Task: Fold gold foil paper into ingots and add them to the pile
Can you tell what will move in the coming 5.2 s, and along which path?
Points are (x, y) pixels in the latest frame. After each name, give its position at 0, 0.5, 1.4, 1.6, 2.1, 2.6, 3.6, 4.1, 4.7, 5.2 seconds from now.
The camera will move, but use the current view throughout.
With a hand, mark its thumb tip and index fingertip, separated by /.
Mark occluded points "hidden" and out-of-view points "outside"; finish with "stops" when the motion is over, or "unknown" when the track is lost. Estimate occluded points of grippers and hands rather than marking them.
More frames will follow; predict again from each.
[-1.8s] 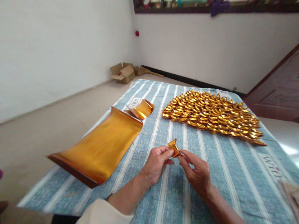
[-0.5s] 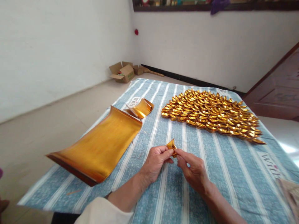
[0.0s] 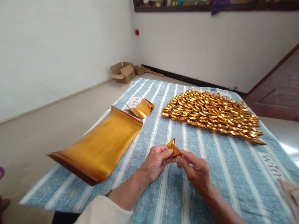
folded gold foil ingot: (173, 148) (173, 148) (175, 148) (175, 149) (181, 158) (182, 157) (180, 157) (179, 158) (179, 157) (180, 165)
left hand: (176, 151)/(175, 155) (176, 152)/(176, 154) (177, 154)/(180, 156) (177, 153)/(182, 155) (179, 164)/(187, 160) (179, 163)/(184, 157) (180, 161)/(182, 157) (177, 161)/(179, 158) (174, 160)/(176, 159) (181, 168)/(182, 173)
right hand: (179, 158)/(176, 149) (179, 157)/(176, 152) (181, 158)/(178, 157) (180, 158)/(180, 150) (186, 163)/(182, 150) (185, 162)/(181, 154) (180, 161)/(178, 158) (179, 162)/(178, 161) (178, 162)/(177, 160) (186, 164)/(183, 171)

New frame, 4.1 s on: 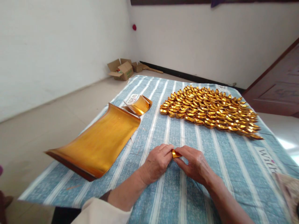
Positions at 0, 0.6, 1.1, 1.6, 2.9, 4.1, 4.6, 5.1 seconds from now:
folded gold foil ingot: (176, 154) (176, 153) (176, 160) (176, 161) (171, 150) (171, 148) stops
left hand: (174, 156)/(177, 154) (172, 156)/(173, 155) (177, 163)/(179, 168) (173, 162)/(176, 167) (168, 144)/(172, 148) (170, 148)/(173, 146) (172, 148)/(174, 146) (174, 151)/(175, 147)
right hand: (176, 158)/(175, 157) (175, 158)/(174, 156) (182, 159)/(179, 166) (178, 162)/(181, 165) (176, 149)/(178, 148) (174, 153)/(177, 159) (175, 152)/(178, 159) (174, 153)/(175, 156)

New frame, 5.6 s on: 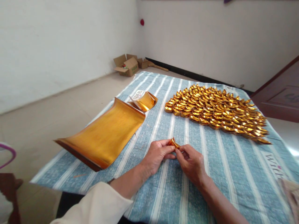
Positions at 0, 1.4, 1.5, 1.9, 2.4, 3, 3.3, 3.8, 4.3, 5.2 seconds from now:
right hand: (177, 150)/(178, 156) (176, 149)/(179, 149) (176, 149)/(180, 148) (181, 146)/(181, 146) (180, 146)/(180, 150) (178, 147)/(181, 149) (178, 148)/(178, 148) (180, 147)/(179, 151) (182, 151)/(180, 153) (182, 150)/(182, 149)

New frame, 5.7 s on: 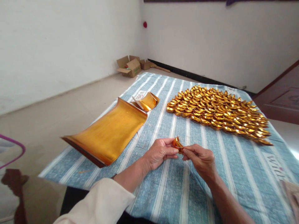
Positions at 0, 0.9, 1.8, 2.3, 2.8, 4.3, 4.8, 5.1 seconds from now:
folded gold foil ingot: (178, 144) (175, 149) stops
left hand: (182, 152)/(182, 145) (176, 156)/(179, 150) (173, 149)/(175, 154) (174, 149)/(175, 154) (174, 148)/(174, 154) (173, 147)/(174, 150) stops
right hand: (184, 150)/(182, 152) (184, 156)/(176, 154) (181, 154)/(179, 160) (177, 153)/(178, 158) (179, 153)/(179, 161) (178, 152)/(177, 157) (177, 152)/(175, 150) (178, 146)/(176, 151)

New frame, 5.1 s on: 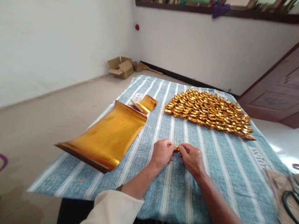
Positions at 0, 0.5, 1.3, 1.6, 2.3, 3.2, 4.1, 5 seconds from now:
left hand: (173, 146)/(175, 151) (173, 147)/(175, 152) (173, 146)/(176, 151) (173, 145)/(176, 149) (172, 145)/(173, 152) (173, 143)/(175, 148) (172, 141)/(175, 143) (170, 145)/(175, 143)

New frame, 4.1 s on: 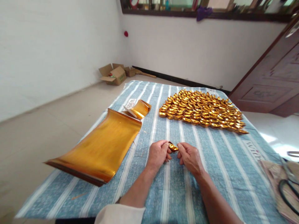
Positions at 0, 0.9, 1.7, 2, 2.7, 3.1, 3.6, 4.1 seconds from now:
folded gold foil ingot: (173, 147) (173, 147) (172, 147) (170, 146) (169, 143) (171, 142) (170, 142) (161, 120)
left hand: (168, 144)/(172, 145) (167, 149)/(172, 146) (170, 143)/(171, 143) (170, 142)/(170, 141) (168, 141)/(168, 140) (169, 143)/(169, 139) (169, 142)/(170, 141) (160, 120)/(160, 120)
right hand: (178, 143)/(177, 153) (177, 151)/(174, 149) (174, 149)/(175, 146) (172, 148)/(172, 144) (170, 148)/(168, 146) (173, 147)/(170, 145) (173, 147)/(169, 139) (176, 140)/(174, 138)

